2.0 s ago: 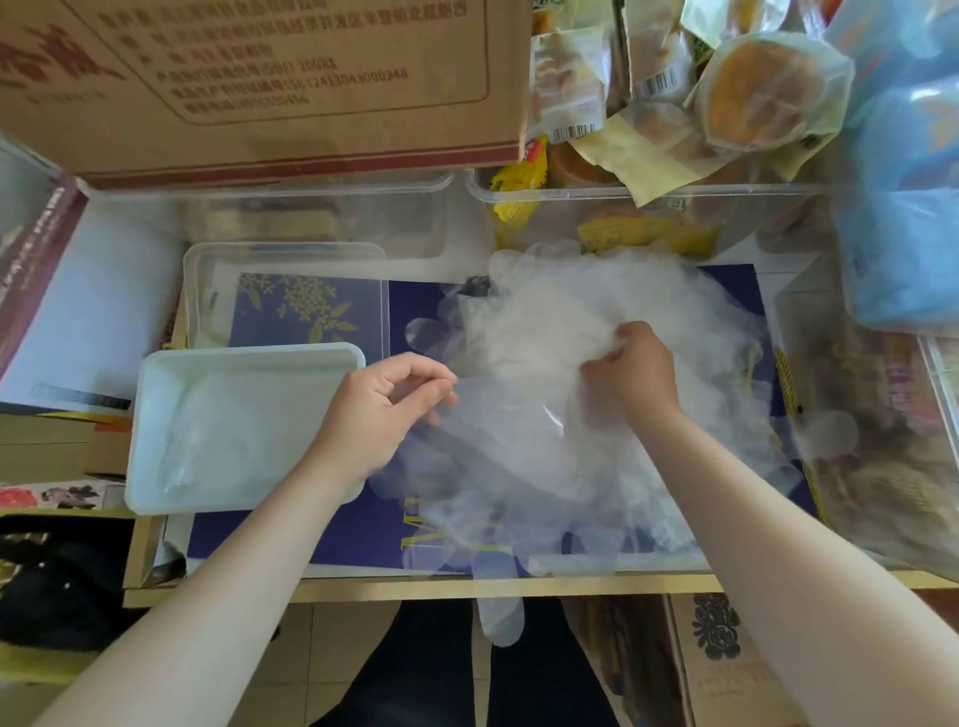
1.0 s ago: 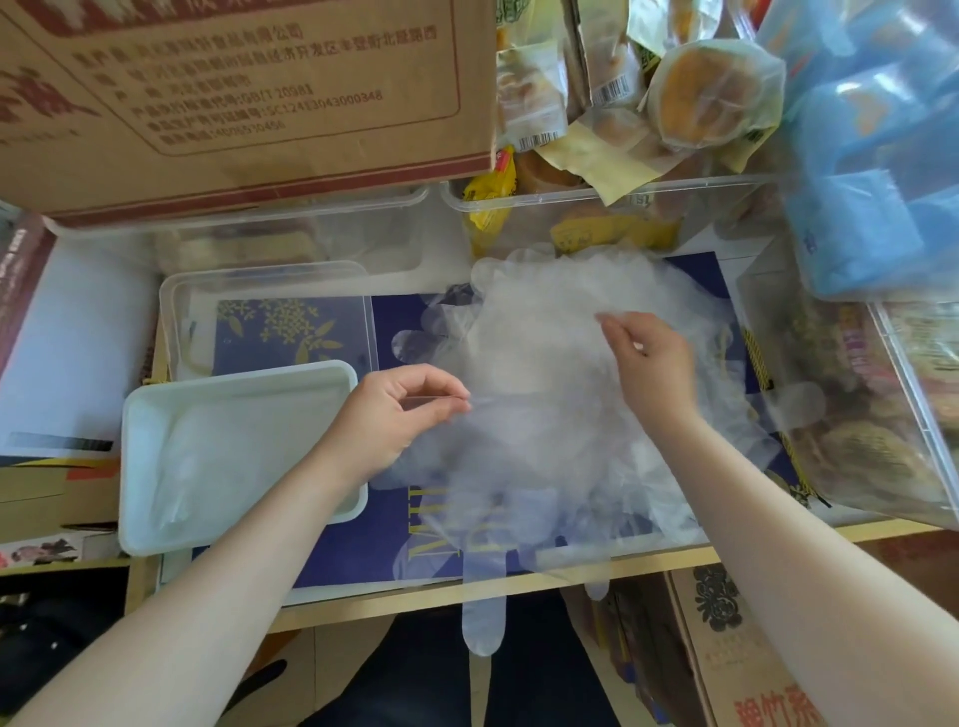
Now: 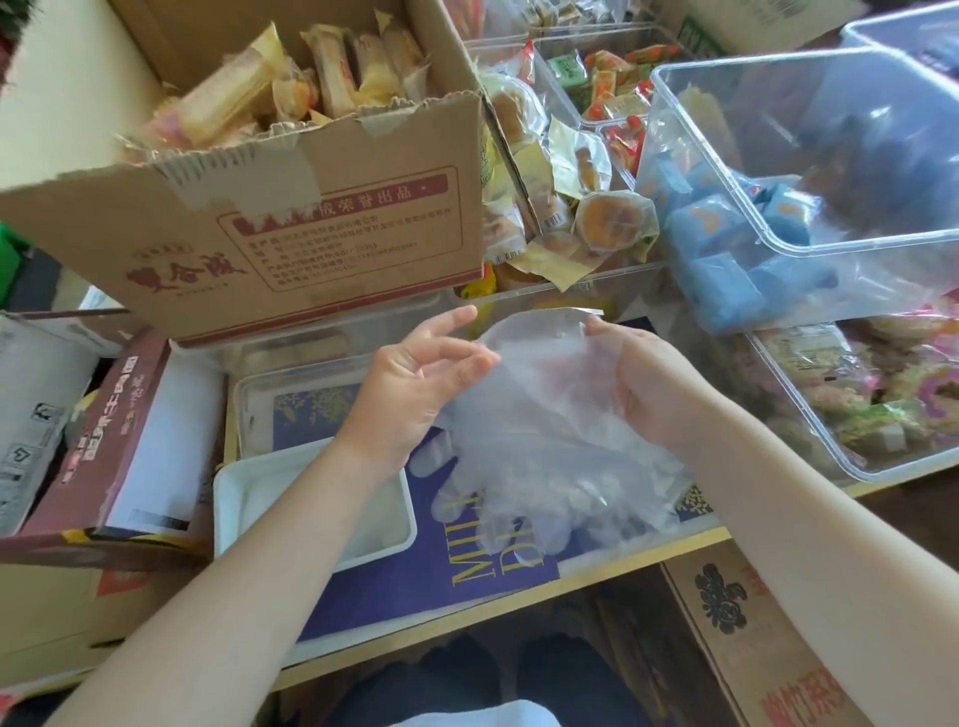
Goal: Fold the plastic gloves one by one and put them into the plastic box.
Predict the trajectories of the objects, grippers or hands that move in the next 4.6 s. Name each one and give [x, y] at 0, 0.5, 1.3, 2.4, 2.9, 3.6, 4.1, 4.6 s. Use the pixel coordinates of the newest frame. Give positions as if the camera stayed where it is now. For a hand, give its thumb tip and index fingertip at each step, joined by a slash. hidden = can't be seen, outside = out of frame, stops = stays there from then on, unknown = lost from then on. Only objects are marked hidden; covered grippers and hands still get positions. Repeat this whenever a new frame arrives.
clear plastic glove: [539, 420] [505, 434] [481, 432] [489, 447] [491, 460] [503, 481] [489, 486] [519, 447]
clear plastic glove: hidden hidden hidden hidden [555, 398] [535, 381] [563, 404] [535, 405]
left hand: [488, 359]/[501, 355] [448, 344]/[456, 350] [435, 349]/[438, 328] [425, 364]/[441, 380] [437, 392]/[452, 406] [474, 407]/[482, 423] [458, 406]/[473, 420] [464, 334]/[475, 354]
right hand: [575, 319]/[556, 338] [576, 321]/[541, 377] [533, 351]/[514, 401] [534, 386]/[531, 412] [560, 422]/[580, 395] [574, 375]/[584, 380] [592, 362]/[598, 363] [558, 370]/[563, 365]

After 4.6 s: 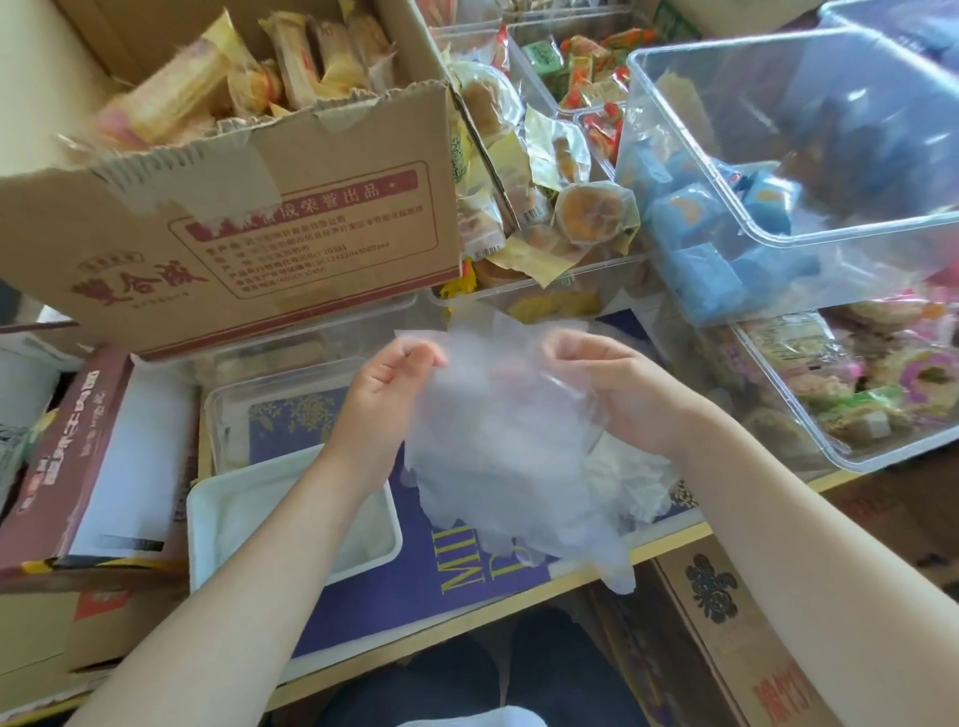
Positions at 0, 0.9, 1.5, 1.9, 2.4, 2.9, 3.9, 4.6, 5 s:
clear plastic glove: [502, 457] [481, 438] [493, 433] [499, 430] [499, 437] [515, 469] [527, 478] stops
clear plastic glove: [517, 412] [486, 416] [493, 412] [503, 409] [499, 416] [519, 448] hidden hidden hidden
left hand: [440, 340]/[453, 360] [429, 359]/[428, 348] [442, 387]/[448, 391] [445, 381]/[450, 391] [443, 359]/[451, 369] [467, 484]/[476, 471] [463, 438]/[471, 437] [464, 421]/[464, 441] [457, 401]/[467, 415]
right hand: [540, 375]/[545, 369] [522, 385]/[530, 395] [558, 351]/[524, 373] [581, 320]/[535, 348] [527, 380]/[532, 385] [558, 390]/[562, 396] [568, 413]/[574, 375] [479, 430]/[481, 425] [469, 421]/[477, 415]

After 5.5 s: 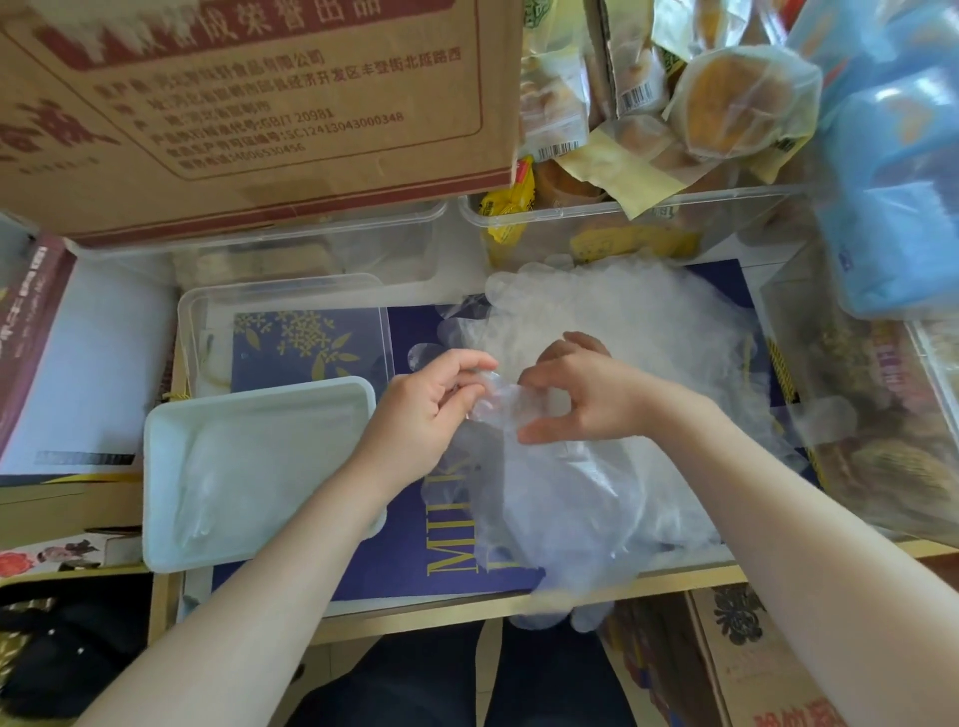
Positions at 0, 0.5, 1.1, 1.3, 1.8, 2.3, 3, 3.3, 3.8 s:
clear plastic glove: [554, 487] [492, 469] [472, 448] [504, 438] [528, 424] [529, 416] [534, 432] [538, 389] [519, 370]
left hand: [478, 384]/[502, 367] [400, 352]/[417, 344] [358, 368]/[377, 359] [464, 353]/[459, 342] [530, 346]/[533, 357] [538, 335]/[507, 354] [466, 375]/[464, 404] [509, 361]/[502, 378] [471, 326]/[487, 342]
right hand: [505, 437]/[530, 411] [564, 411]/[568, 416] [546, 412]/[552, 410] [570, 399]/[578, 403] [575, 345]/[589, 288] [570, 325]/[579, 323] [570, 332]/[577, 351] [613, 286]/[588, 299] [568, 379]/[563, 370]

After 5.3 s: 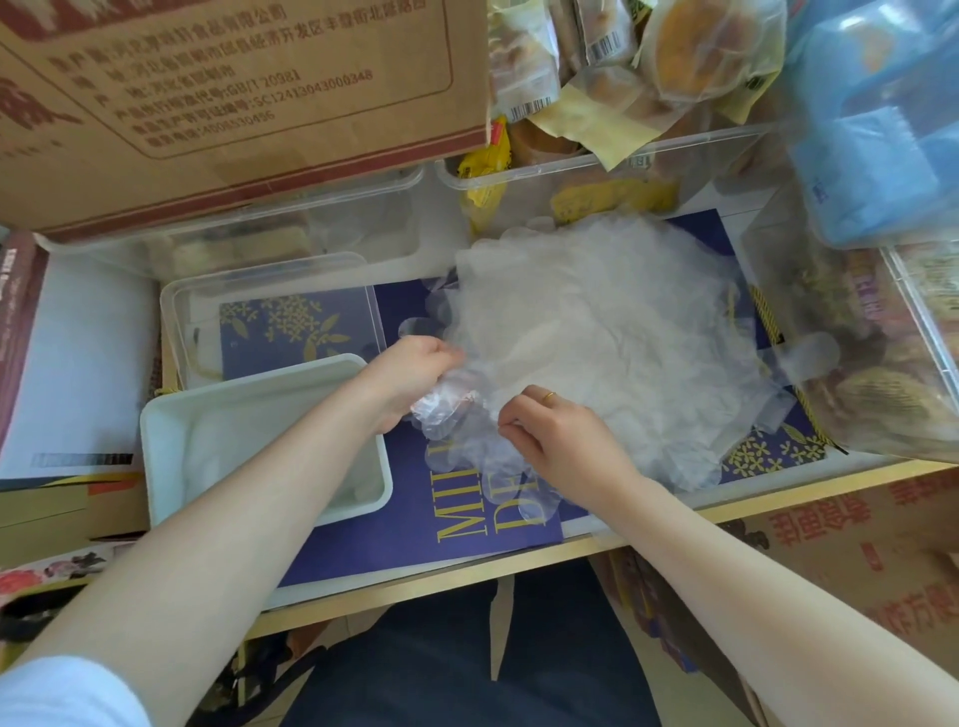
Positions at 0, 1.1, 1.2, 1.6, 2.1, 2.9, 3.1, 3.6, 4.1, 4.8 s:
clear plastic glove: [447, 402] [422, 389] [423, 389] [429, 389] [507, 403] [522, 376] [517, 369] [538, 353] [559, 344] [527, 399]
left hand: [463, 357]/[468, 369] [445, 358]/[442, 362] [449, 357]/[443, 360] [459, 343]/[451, 350] [480, 273]/[484, 322] [486, 326]/[513, 300] [491, 301]/[511, 303] [413, 259]/[444, 264] [366, 236]/[390, 231] [463, 240]/[483, 250]
right hand: [504, 420]/[505, 424] [514, 301]/[534, 247] [515, 301]/[536, 254] [532, 314]/[540, 301] [613, 356]/[598, 357] [565, 294]/[567, 298] [559, 275]/[560, 267] [623, 272]/[615, 267] [710, 252]/[716, 278] [515, 281]/[539, 300]

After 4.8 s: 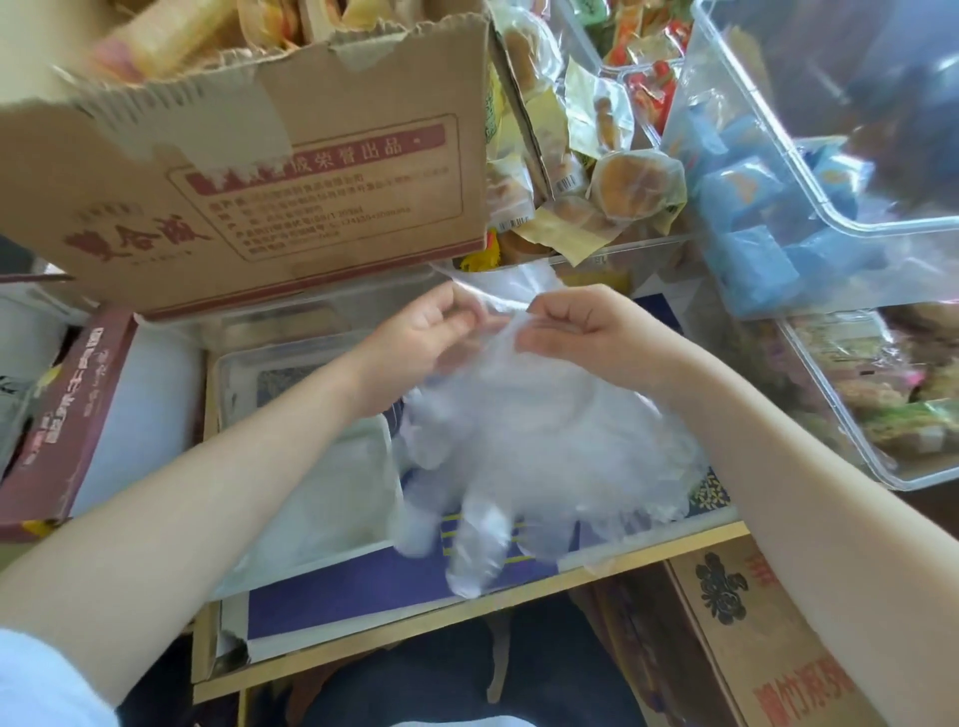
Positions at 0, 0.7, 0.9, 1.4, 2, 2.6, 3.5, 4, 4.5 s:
clear plastic glove: [524, 427] [518, 419] [517, 407] [531, 389] [535, 391] [520, 391] [513, 392] [524, 392] [536, 394]
left hand: [474, 314]/[490, 320] [485, 340]/[506, 376] [478, 411]/[471, 417] [483, 417]/[475, 432] [527, 380]/[498, 399] [495, 352]/[497, 366] [492, 359]/[498, 372] [497, 378]/[498, 385] [501, 380]/[507, 387]
right hand: [513, 340]/[531, 353] [510, 350]/[523, 356] [526, 340]/[524, 341] [535, 330]/[529, 272] [536, 336]/[538, 298] [544, 333]/[540, 291] [525, 333]/[518, 296] [527, 338]/[540, 348] [534, 312]/[530, 346]

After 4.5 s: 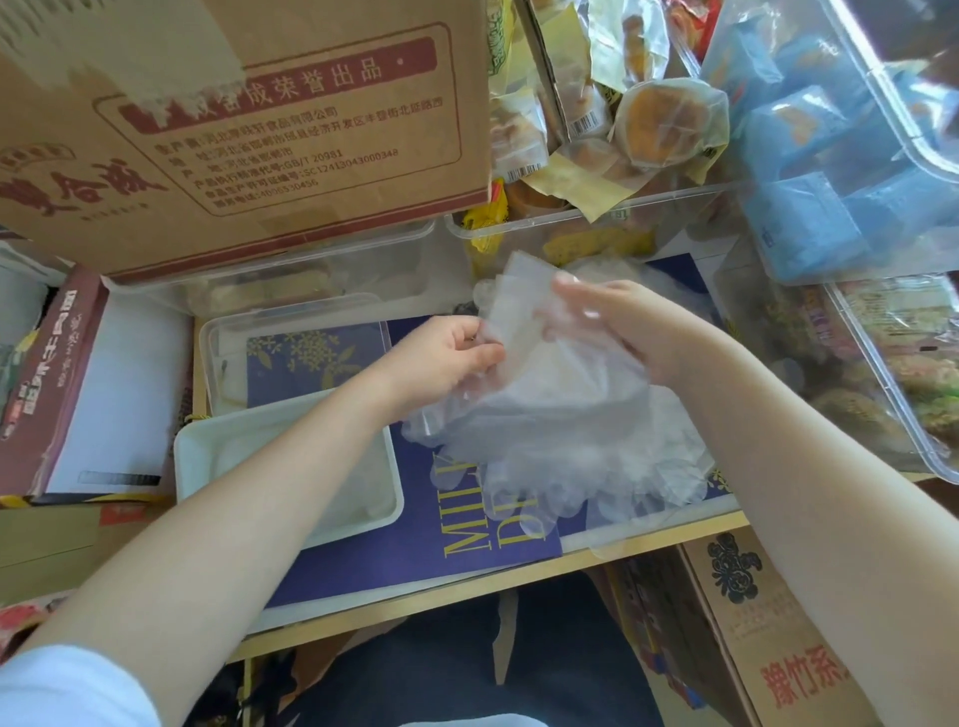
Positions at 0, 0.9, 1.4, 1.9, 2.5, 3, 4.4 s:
clear plastic glove: [539, 367] [550, 383] [529, 390] [506, 378] [500, 382] [517, 350] [537, 342]
left hand: [502, 350]/[508, 359] [484, 336]/[501, 341] [508, 342]/[519, 342] [436, 340]/[438, 345] [431, 326]/[458, 319] [439, 389]/[462, 381] [483, 309]/[531, 308]
right hand: [539, 274]/[536, 313] [593, 326]/[605, 287] [557, 343]/[564, 342] [616, 316]/[613, 264] [524, 326]/[519, 331] [560, 302]/[556, 297] [565, 292]/[564, 259]

